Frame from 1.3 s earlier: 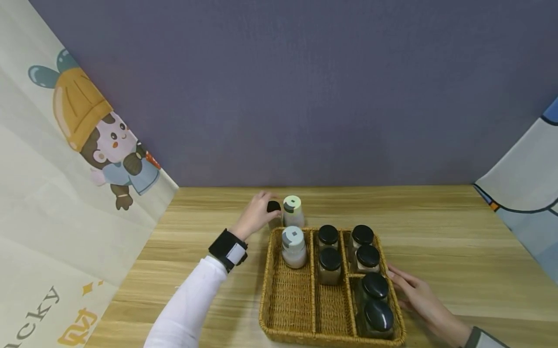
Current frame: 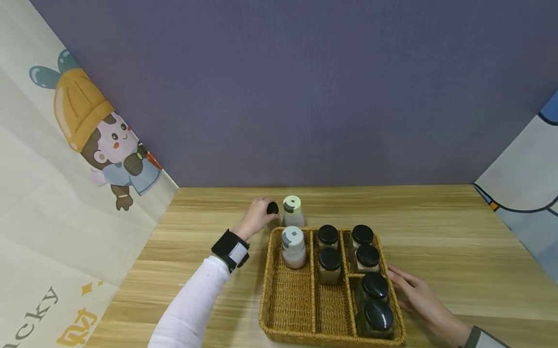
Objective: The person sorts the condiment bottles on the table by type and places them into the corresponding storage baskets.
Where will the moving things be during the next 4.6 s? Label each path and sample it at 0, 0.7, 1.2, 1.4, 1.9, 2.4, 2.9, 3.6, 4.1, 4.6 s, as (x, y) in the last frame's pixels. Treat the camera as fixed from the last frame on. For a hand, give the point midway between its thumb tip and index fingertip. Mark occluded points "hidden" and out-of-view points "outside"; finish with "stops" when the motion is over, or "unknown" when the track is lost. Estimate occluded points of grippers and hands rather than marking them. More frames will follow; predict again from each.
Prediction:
small black-lidded spice jar: (274, 214) (272, 212) (269, 212) (270, 210) (273, 221) (287, 230) (300, 248) (328, 263) (327, 287) (331, 295)
left hand: (279, 208) (277, 205) (276, 203) (278, 201) (284, 209) (300, 220) (315, 237) (342, 255) (342, 284) (344, 296)
right hand: (392, 271) (392, 271) (392, 279) (392, 280) (390, 296) (391, 297) (391, 296) (394, 276) stops

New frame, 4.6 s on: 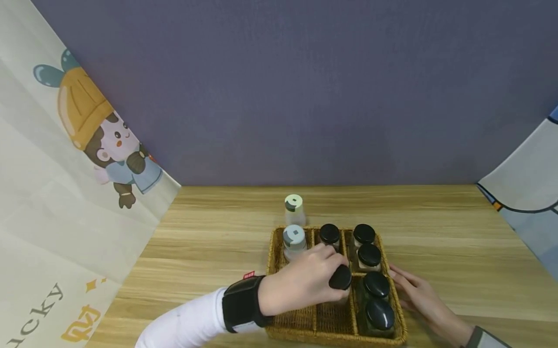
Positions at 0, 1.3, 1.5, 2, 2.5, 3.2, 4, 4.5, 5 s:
left hand: (350, 284) (348, 292) (348, 292) (348, 292) (346, 293) (347, 294) (343, 285) (330, 248) (318, 218)

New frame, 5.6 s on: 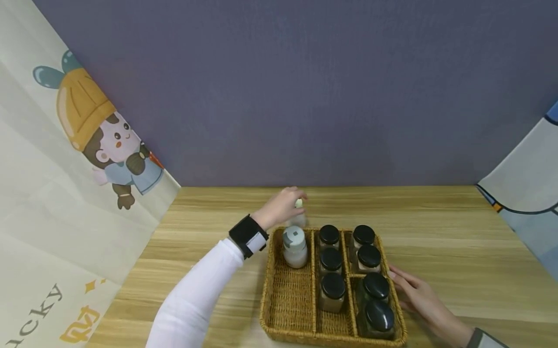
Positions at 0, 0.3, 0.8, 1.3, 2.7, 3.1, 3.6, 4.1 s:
green-lidded shaker bottle: (296, 213) (296, 213) (296, 213) (296, 217) (285, 213) (292, 198) (292, 191) (296, 193)
left hand: (309, 206) (308, 204) (304, 205) (305, 210) (296, 201) (299, 188) (299, 182) (304, 185)
right hand: (394, 272) (394, 272) (394, 272) (397, 281) (394, 280) (396, 262) stops

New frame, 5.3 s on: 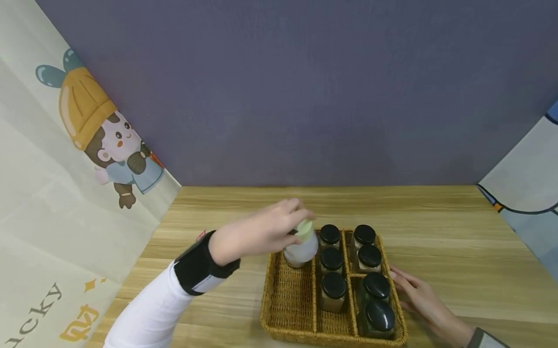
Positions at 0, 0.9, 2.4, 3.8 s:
green-lidded shaker bottle: (302, 244) (281, 301) (283, 305) hidden
left hand: (311, 233) (288, 293) (289, 301) unknown
right hand: (395, 272) (393, 303) (393, 303) unknown

